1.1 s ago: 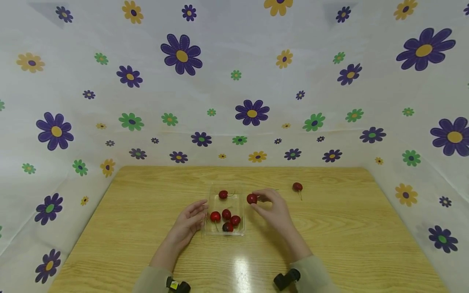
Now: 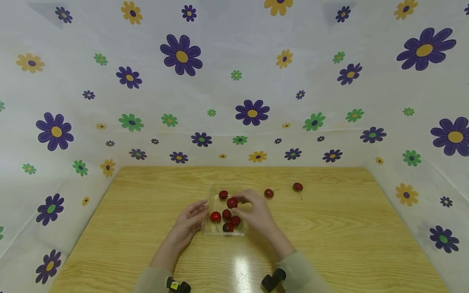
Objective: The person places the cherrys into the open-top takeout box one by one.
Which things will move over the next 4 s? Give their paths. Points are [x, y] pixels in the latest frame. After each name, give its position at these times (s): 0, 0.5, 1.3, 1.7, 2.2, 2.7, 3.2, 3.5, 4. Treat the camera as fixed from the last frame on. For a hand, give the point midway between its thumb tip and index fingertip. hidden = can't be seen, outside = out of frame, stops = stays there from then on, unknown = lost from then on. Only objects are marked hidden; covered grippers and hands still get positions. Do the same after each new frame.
red cherry: [232, 203] [225, 206] [222, 208] [217, 199] stops
right hand: [233, 201] [226, 204] [223, 206] [225, 205] [227, 203] [238, 197] [248, 195] [253, 194] [262, 192]

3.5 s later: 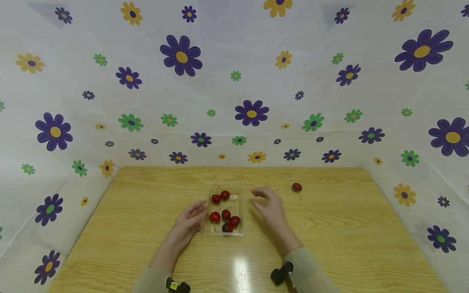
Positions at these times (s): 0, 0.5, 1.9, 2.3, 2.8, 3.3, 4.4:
right hand: [252, 194] [261, 192] [283, 185] [291, 181] [297, 179] [299, 181] [295, 184]

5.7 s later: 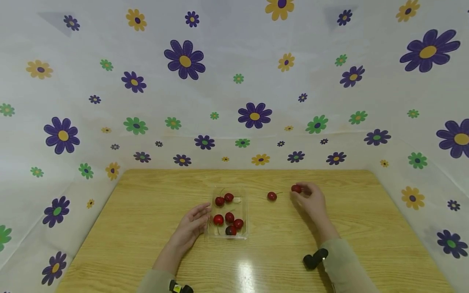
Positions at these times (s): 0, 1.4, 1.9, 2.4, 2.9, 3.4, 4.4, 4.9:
red cherry: [296, 189] [267, 193] [259, 195] [249, 198] [239, 202] [230, 205] [226, 211] [226, 210]
right hand: [294, 187] [267, 192] [258, 194] [247, 197] [238, 201] [230, 204] [225, 211] [227, 210]

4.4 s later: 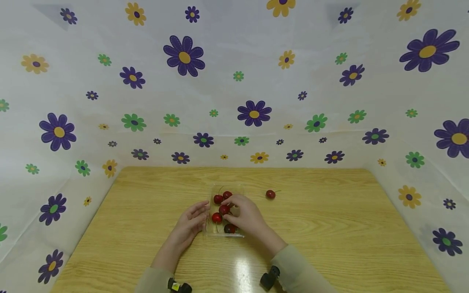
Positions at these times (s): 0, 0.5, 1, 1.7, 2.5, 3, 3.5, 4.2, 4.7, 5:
right hand: [224, 209] [225, 208] [226, 206] [235, 199] [250, 195] [260, 194] [267, 193] [273, 192] stops

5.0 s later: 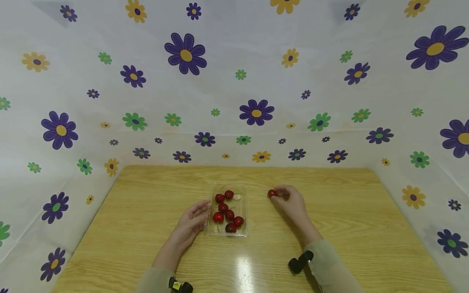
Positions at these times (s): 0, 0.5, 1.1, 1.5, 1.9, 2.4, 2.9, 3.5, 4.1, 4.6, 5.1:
red cherry: [272, 194] [272, 194] [272, 194] [270, 193] [266, 193] [260, 192] [253, 194] [245, 197] [237, 202] [236, 206] [237, 208]
right hand: [274, 191] [273, 192] [273, 192] [271, 192] [267, 191] [260, 191] [254, 192] [246, 196] [239, 202] [237, 205] [236, 206]

